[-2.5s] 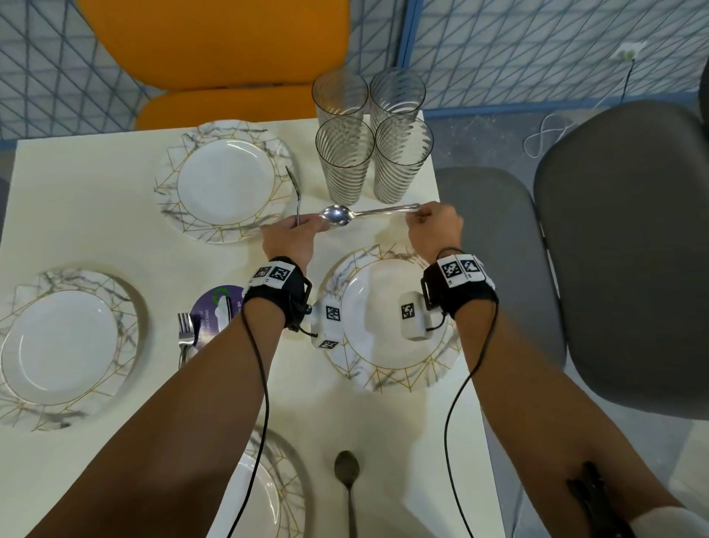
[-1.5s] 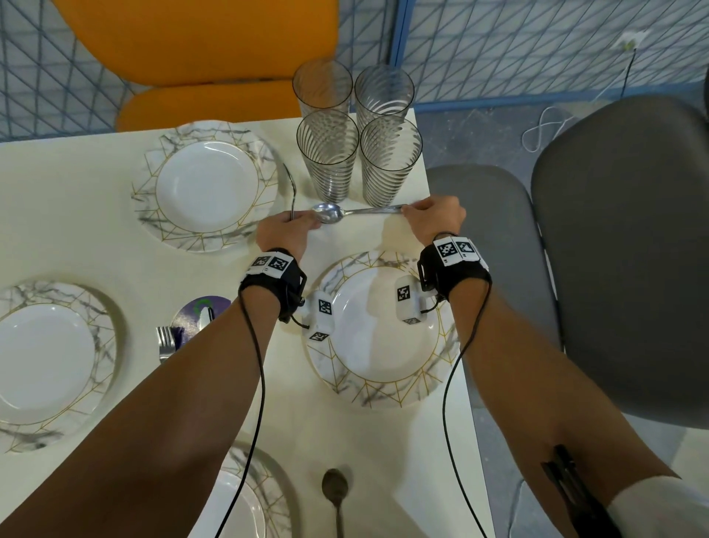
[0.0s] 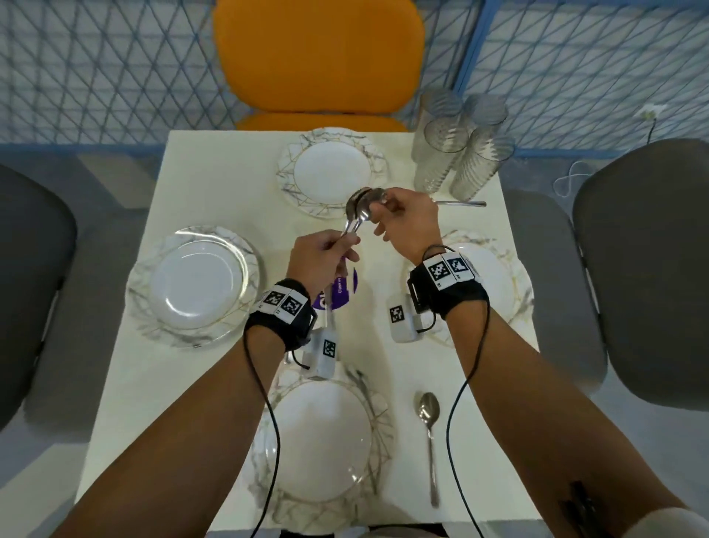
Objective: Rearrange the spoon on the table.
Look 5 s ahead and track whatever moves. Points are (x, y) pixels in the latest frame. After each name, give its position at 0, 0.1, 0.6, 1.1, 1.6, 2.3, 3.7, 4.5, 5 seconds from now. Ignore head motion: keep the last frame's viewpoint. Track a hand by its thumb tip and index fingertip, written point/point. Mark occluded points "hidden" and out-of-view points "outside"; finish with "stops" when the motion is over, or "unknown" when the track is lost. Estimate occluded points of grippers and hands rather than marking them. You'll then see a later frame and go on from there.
metal spoon: (354, 224) (345, 225) (300, 198) (256, 211) (255, 162) (263, 169) (249, 170) stops
metal spoon: (345, 231) (324, 226) (225, 197) (198, 174) (232, 181) (246, 169) (225, 168) (237, 221) (209, 308)
left hand: (350, 235)/(356, 243) (326, 232)/(335, 247) (245, 199)/(253, 209) (230, 170)/(230, 184) (255, 196)/(250, 189) (252, 189)/(252, 181) (236, 180)/(231, 179) (242, 224)/(249, 228) (181, 315)/(183, 304)
right hand: (378, 208)/(375, 208) (369, 205)/(364, 205) (324, 200)/(327, 180) (278, 231)/(281, 224) (264, 195)/(272, 191) (303, 217)/(295, 213) (308, 220)/(295, 216) (265, 194)/(262, 193) (250, 293)/(255, 288)

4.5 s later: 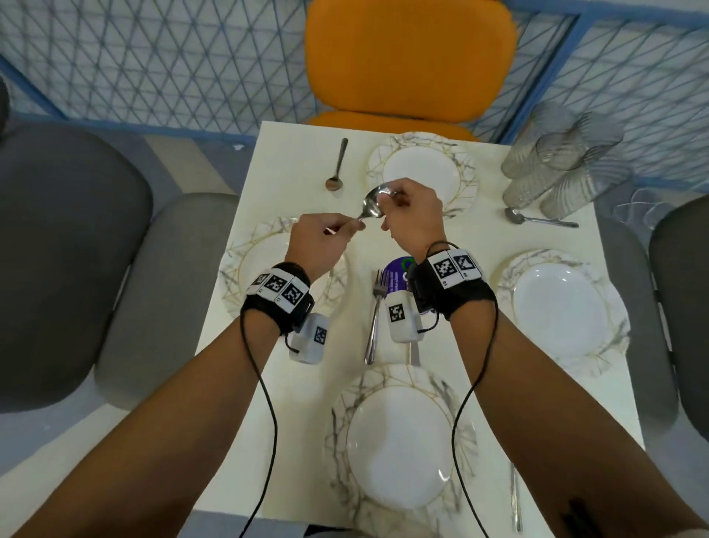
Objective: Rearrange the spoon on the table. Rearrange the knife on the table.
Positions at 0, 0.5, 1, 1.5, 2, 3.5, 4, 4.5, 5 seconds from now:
metal spoon: (357, 217) (317, 298) (274, 361) (269, 380) (260, 380) stops
left hand: (357, 221)/(360, 225) (284, 304)/(287, 293) (237, 359)/(236, 356) (242, 369)/(232, 371) (226, 373)/(222, 373) (398, 308)/(404, 297) (397, 309)/(403, 295) (400, 306)/(405, 293) (404, 299)/(412, 286)
right hand: (384, 193)/(381, 192) (353, 290)/(357, 286) (310, 358)/(313, 356) (303, 377)/(312, 373) (302, 373)/(304, 373) (410, 286)/(419, 305) (403, 284)/(420, 296) (407, 285)/(415, 301) (421, 287)/(423, 296)

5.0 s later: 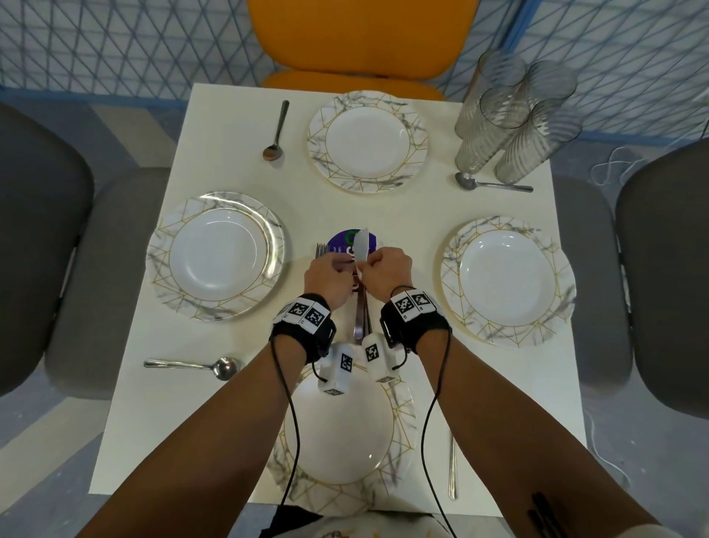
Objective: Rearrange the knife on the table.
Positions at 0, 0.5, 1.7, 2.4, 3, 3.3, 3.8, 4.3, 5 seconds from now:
metal table knife: (361, 285) (371, 242) (421, 377) (436, 436) (422, 429) (434, 438) stops
metal table knife: hidden (368, 245) (370, 371) (398, 400) (409, 369) (415, 368) (422, 369) (420, 369) (412, 364)
metal table knife: hidden (368, 245) (370, 371) (398, 400) (409, 369) (415, 368) (422, 369) (420, 369) (412, 364)
left hand: (346, 275)/(353, 261) (371, 241)/(382, 247) (382, 366)/(378, 372) (426, 389)/(417, 403) (432, 380)/(432, 390) (441, 379)/(438, 387) (440, 382)/(435, 375) (434, 381)/(435, 379) (422, 369)/(428, 367)
right hand: (362, 262)/(366, 272) (372, 224)/(377, 228) (438, 346)/(434, 353) (448, 413)/(445, 417) (439, 410)/(442, 409) (440, 411)/(441, 412) (445, 410)/(445, 410) (443, 395)/(443, 399) (436, 391)/(442, 392)

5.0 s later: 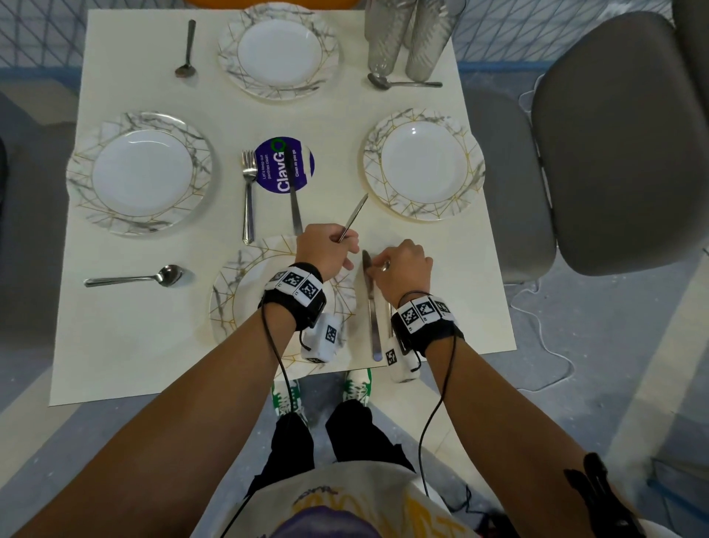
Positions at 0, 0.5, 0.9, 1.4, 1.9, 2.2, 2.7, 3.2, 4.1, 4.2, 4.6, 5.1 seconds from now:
metal table knife: (341, 237) (340, 244) (341, 247) (339, 247) (339, 249) (338, 241) (339, 193) (375, 152) (432, 60) (432, 66) (422, 86) (419, 88)
metal table knife: (341, 237) (341, 244) (341, 247) (338, 247) (338, 249) (337, 241) (335, 197) (307, 145) (354, 61) (356, 69) (354, 86) (353, 84)
left hand: (350, 240)/(356, 239) (364, 245)/(356, 249) (366, 252)/(355, 253) (365, 250)/(354, 252) (366, 255)/(353, 251) (366, 239)/(351, 243) (356, 178)/(360, 186) (323, 121)/(333, 128) (382, 66)/(377, 73) (382, 76)/(376, 85) (366, 97)/(365, 106) (370, 97)/(359, 103)
right hand: (370, 266)/(376, 267) (369, 296)/(372, 271) (368, 295)/(371, 268) (395, 278)/(393, 269) (393, 274)/(392, 263) (395, 260)/(400, 245) (368, 162)/(367, 171) (395, 117)/(387, 126) (458, 80)/(452, 73) (452, 83)/(453, 75) (442, 92)/(448, 92) (437, 96)/(443, 95)

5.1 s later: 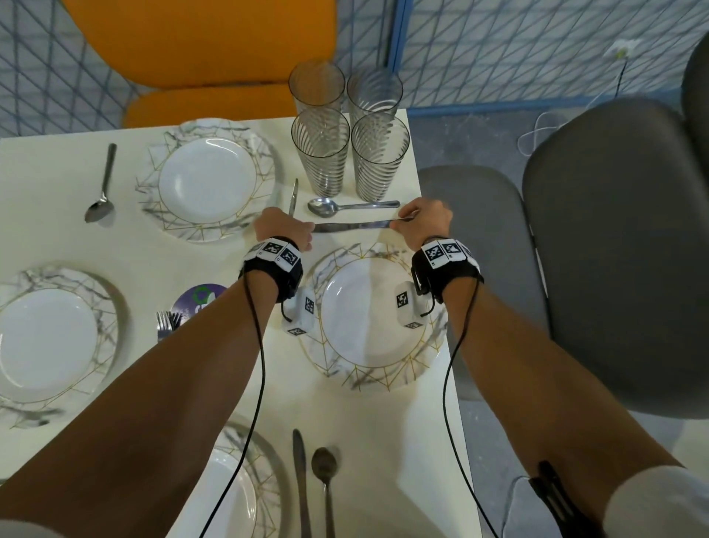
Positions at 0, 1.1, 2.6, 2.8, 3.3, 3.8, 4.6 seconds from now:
metal table knife: (291, 213) (281, 216) (282, 216) (283, 215) (277, 215) (202, 231) (54, 285)
left hand: (313, 225)/(300, 231) (300, 218)/(297, 232) (303, 236)/(305, 236) (303, 234)/(303, 237) (297, 218)/(295, 233) (183, 182)/(213, 201) outside/(18, 302)
right hand: (392, 222)/(399, 219) (400, 227)/(398, 217) (396, 232)/(390, 230) (393, 230)/(392, 224) (393, 225)/(391, 220) (255, 253)/(262, 245) (150, 253)/(124, 249)

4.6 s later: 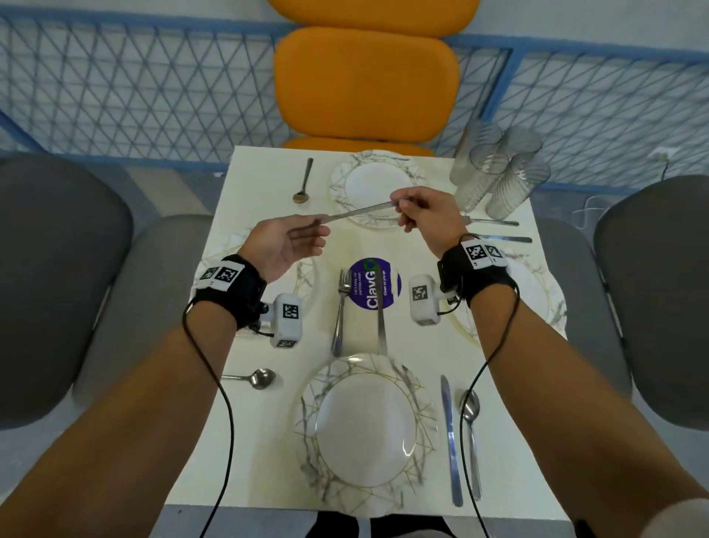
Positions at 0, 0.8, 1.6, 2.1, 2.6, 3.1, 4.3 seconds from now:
metal table knife: (349, 214) (338, 187) (324, 178) (321, 188) (319, 187) (320, 184) (320, 173)
left hand: (312, 219)/(326, 221) (313, 223)/(327, 224) (322, 207)/(324, 210) (320, 210)/(322, 213) (325, 211)/(319, 213) (316, 213)/(316, 215) (321, 196)/(323, 205)
right hand: (404, 206)/(394, 200) (358, 150)/(361, 144) (326, 187)/(327, 185) (325, 189)/(325, 178) (319, 201)/(320, 189) (319, 196)/(324, 179) (334, 171)/(324, 166)

